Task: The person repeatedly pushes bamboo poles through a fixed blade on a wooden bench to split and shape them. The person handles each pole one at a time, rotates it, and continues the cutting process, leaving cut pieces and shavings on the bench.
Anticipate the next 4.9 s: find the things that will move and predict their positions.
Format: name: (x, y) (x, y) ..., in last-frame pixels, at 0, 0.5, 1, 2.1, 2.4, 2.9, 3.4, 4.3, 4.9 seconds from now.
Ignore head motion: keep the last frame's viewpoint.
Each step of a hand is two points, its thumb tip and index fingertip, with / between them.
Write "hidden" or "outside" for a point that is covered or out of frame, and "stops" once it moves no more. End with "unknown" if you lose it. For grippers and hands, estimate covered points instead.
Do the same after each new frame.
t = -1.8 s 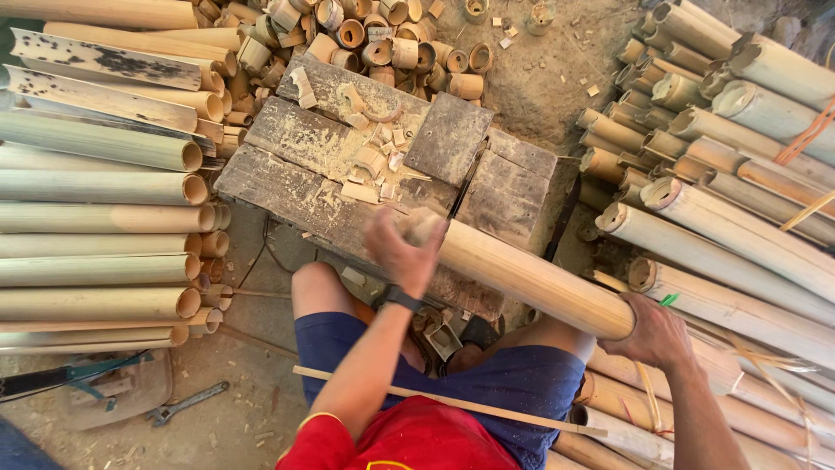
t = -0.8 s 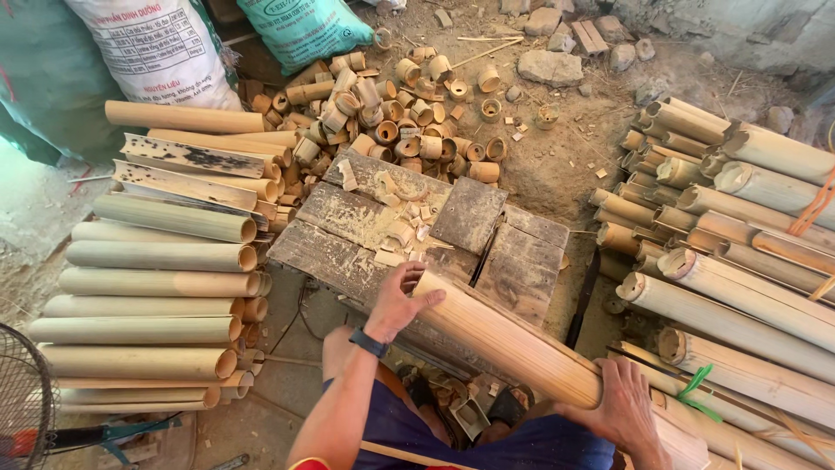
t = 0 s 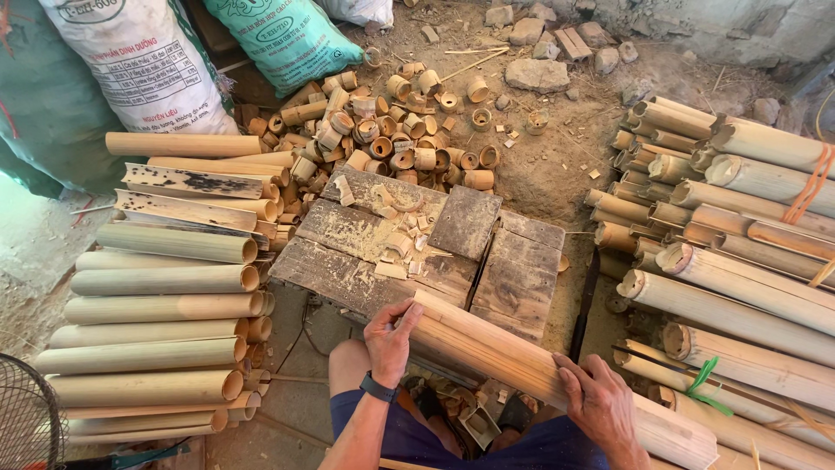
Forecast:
pinkish-tan bamboo pole: (555, 375) (565, 387) (679, 355) (587, 337) (586, 325) (585, 316) stops
thin bamboo measuring stick: (555, 359) (565, 370) hidden hidden (586, 307) (585, 301) (591, 296) hidden hidden
left hand: (418, 310)/(413, 302) (416, 323)/(413, 319) (487, 329)/(480, 314) (550, 351)/(538, 335) (546, 343)/(552, 301) (546, 333)/(551, 290) (558, 335)/(556, 289) (559, 329)/(554, 288) (556, 331)/(556, 279)
right hand: (563, 371)/(560, 354) (558, 395)/(546, 395) (707, 365)/(714, 358) (622, 380)/(637, 327) (622, 373)/(633, 317) (622, 362)/(632, 308) (638, 354)/(652, 308) (641, 368)/(662, 316) (642, 370)/(657, 323)

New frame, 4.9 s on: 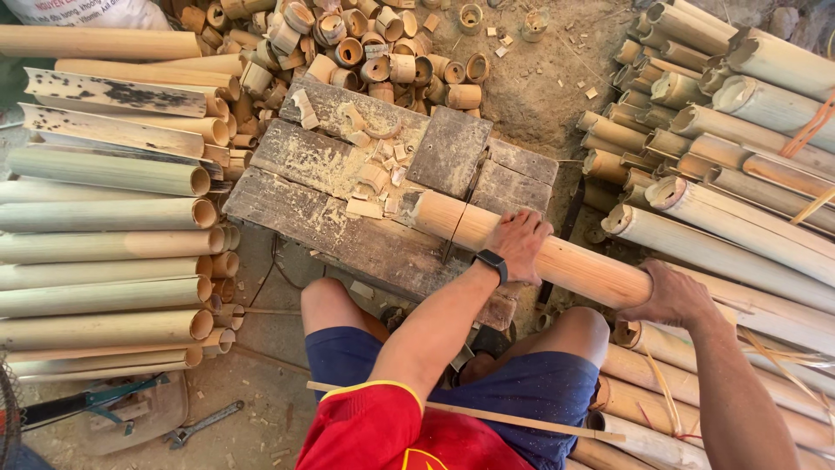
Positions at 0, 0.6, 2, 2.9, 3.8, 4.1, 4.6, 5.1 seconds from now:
pinkish-tan bamboo pole: (574, 268) (516, 311) (246, 172) (167, 95) stops
pale yellow bamboo pole: hidden hidden hidden (749, 382) (804, 434) (756, 411) (563, 293) (499, 294)
thin bamboo measuring stick: hidden hidden (615, 257) (704, 421) (683, 335) (673, 250) (538, 386) (486, 400)
jagged bamboo end piece: (436, 214) (362, 247) hidden hidden hidden hidden hidden hidden
left hand: (539, 283)/(543, 228) (364, 242)/(366, 227) (282, 255)/(271, 249) (483, 410)/(488, 390) (583, 414)/(586, 373) (677, 408)/(671, 349) (434, 228)/(444, 225) (344, 250)/(357, 232)
right hand: (620, 321)/(640, 273) (559, 367)/(577, 306) (627, 336)/(648, 354) (659, 411)/(645, 431) (666, 387)/(686, 400) (693, 408)/(736, 414) (591, 417)/(591, 404) (495, 415)/(497, 393)

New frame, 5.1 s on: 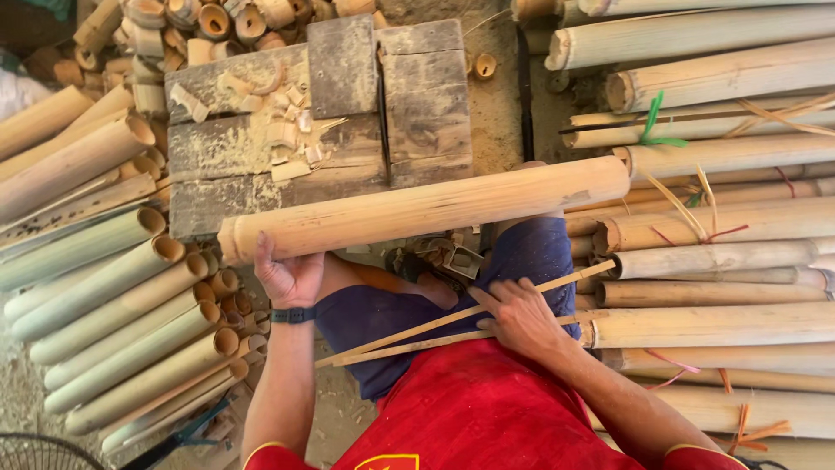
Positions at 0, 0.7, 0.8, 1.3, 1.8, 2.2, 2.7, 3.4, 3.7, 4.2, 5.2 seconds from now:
pale yellow bamboo pole: (424, 209) (453, 218) (463, 214) (455, 214) (458, 213) (549, 182) (558, 158) (570, 142) (569, 138) (564, 127) (559, 136)
thin bamboo measuring stick: (470, 311) (449, 211) (460, 211) (447, 214) (452, 213) (540, 167) (547, 140) (554, 122) (552, 119) (546, 106) hidden
left hand: (260, 237)/(278, 213) (274, 248)/(283, 232) (277, 246)/(281, 230) (274, 249)/(279, 225) (278, 236)/(284, 214) (430, 220)/(423, 208) (485, 189)/(476, 149) (493, 175)/(480, 131) (495, 174)/(474, 129) (480, 160)/(471, 122) (484, 169)/(468, 118)
right hand: (483, 321)/(479, 300) (494, 215)/(492, 197) (491, 211)/(490, 193) (484, 214)/(482, 194) (487, 235)/(487, 187) (572, 211)/(580, 155) (575, 188)/(586, 130) (596, 176)/(612, 120) (601, 170)/(613, 118) (595, 158)/(609, 98) (591, 170)/(598, 115)

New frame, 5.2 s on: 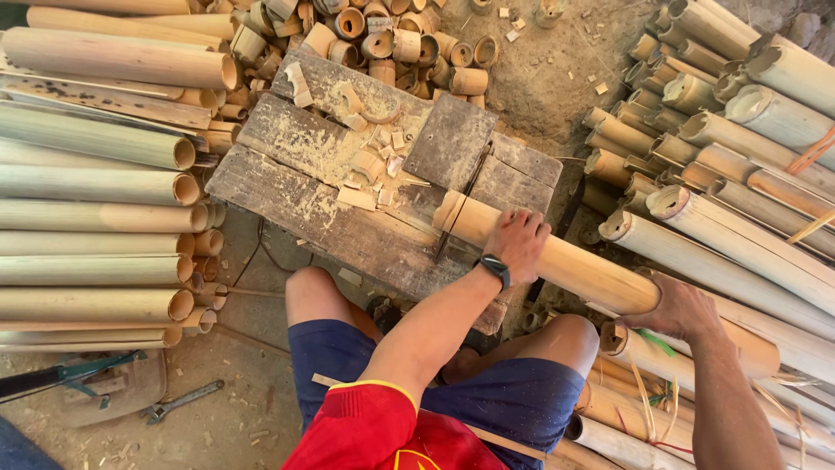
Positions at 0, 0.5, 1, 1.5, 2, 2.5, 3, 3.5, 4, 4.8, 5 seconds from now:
pale yellow bamboo pole: (603, 281) (573, 319) (565, 363) (568, 345) (546, 339) (545, 333) (695, 317) (570, 314) (583, 320) (609, 302) (614, 297)
thin bamboo measuring stick: hidden hidden hidden (566, 314) (541, 326) (547, 324) (699, 306) (579, 302) (585, 304) (610, 284) (615, 279)
left hand: (531, 274)/(542, 227) (419, 241)/(390, 221) (430, 218)/(420, 209) (435, 249)/(425, 208) (405, 257)/(392, 242) (404, 270)/(391, 261) (485, 278)/(472, 248) (541, 270)/(531, 240) (522, 265)/(509, 265) (529, 279)/(552, 251) (531, 276)/(551, 239)
right hand: (620, 326)/(642, 283) (594, 360)/(613, 312) (584, 403)/(605, 351) (566, 376)/(604, 341) (559, 341)/(564, 317) (542, 344)/(521, 327) (716, 333)/(730, 330) (588, 362)/(575, 305) (574, 347)/(606, 306) (608, 333)/(625, 284) (613, 330)/(629, 281)

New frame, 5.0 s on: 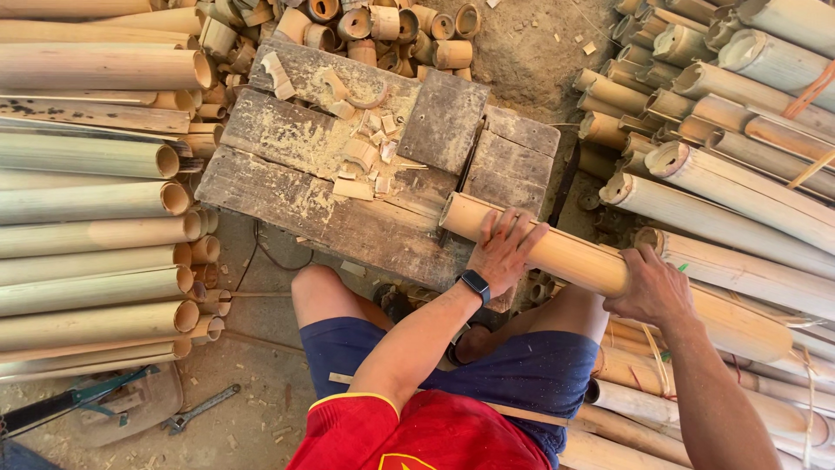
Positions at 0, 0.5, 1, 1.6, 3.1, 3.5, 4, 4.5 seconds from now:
pale yellow bamboo pole: (611, 275) (618, 264) (619, 257) (622, 258) (631, 256) (580, 279) (168, 299) outside
thin bamboo measuring stick: (611, 257) (616, 243) (616, 238) (617, 239) hidden hidden (479, 222) (541, 288)
left hand: (526, 261)/(544, 223) (538, 267)/(543, 227) (538, 261)/(538, 214) (521, 252)/(536, 216) (551, 238)/(545, 195) (554, 327)/(533, 299) (335, 279)/(327, 259) (175, 232)/(131, 257)
right hand: (612, 308)/(625, 257) (616, 293)/(641, 252) (613, 290)/(643, 245) (613, 281)/(645, 248) (621, 250)/(645, 253) (600, 270)/(600, 280) (533, 292)/(544, 307) (555, 330)/(553, 345)

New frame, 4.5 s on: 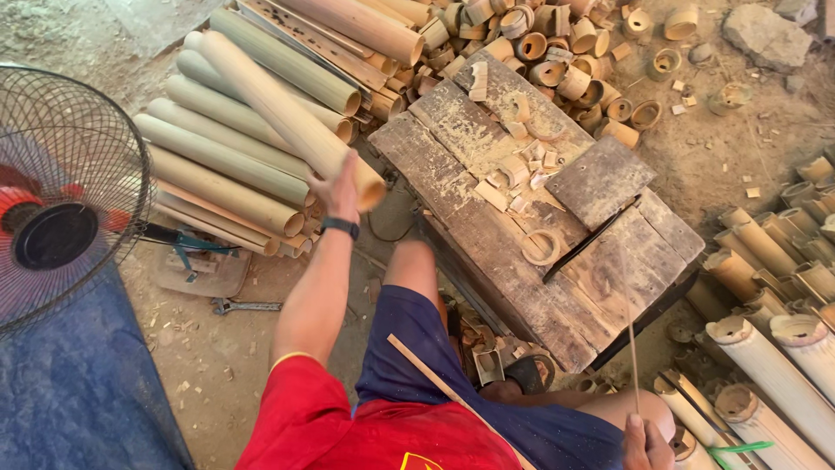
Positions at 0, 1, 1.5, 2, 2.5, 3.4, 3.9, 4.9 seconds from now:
pale yellow bamboo pole: (290, 117) hidden hidden hidden (277, 203) stops
thick cream bamboo pole: hidden outside outside outside (821, 436) (612, 406) (602, 408) (671, 372)
thin bamboo measuring stick: (634, 366) outside outside outside (818, 455) (624, 397) (614, 398) (678, 359)
left hand: (361, 159)/(317, 164) (474, 403)/(478, 398) (534, 405)/(543, 392) outside (551, 405)/(605, 350) (444, 319)/(447, 306) (437, 320)/(439, 307) (497, 295)/(511, 269)
right hand: (634, 413)/(623, 428) outside outside outside outside (611, 401)/(610, 378) (579, 420)/(604, 376) (660, 395)/(698, 352)

